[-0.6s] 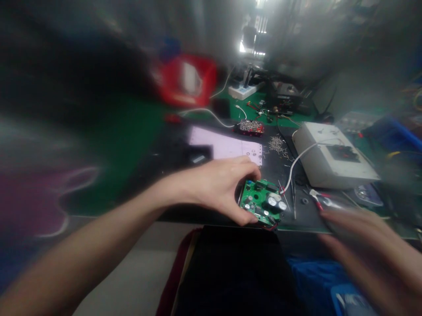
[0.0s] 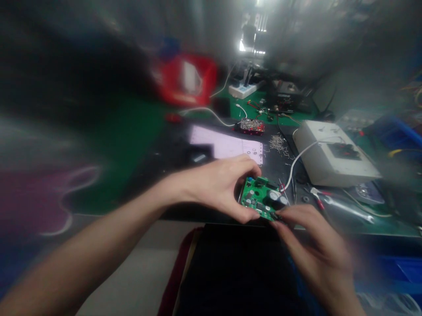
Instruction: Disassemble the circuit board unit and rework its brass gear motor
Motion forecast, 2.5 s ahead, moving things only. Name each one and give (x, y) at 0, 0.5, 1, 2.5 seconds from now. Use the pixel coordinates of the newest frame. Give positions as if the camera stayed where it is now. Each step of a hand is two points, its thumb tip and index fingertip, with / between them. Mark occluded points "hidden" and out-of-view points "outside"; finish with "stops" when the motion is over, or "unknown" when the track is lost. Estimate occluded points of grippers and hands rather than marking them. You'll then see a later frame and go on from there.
green circuit board: (264, 198) (263, 197) (263, 197) (269, 174)
left hand: (253, 216)/(262, 181) (260, 219)/(264, 185) (258, 220)/(263, 183) (270, 172)/(259, 175)
right hand: (279, 223)/(279, 219) (281, 221)/(287, 216) (280, 225)/(283, 219) (285, 219)/(292, 214)

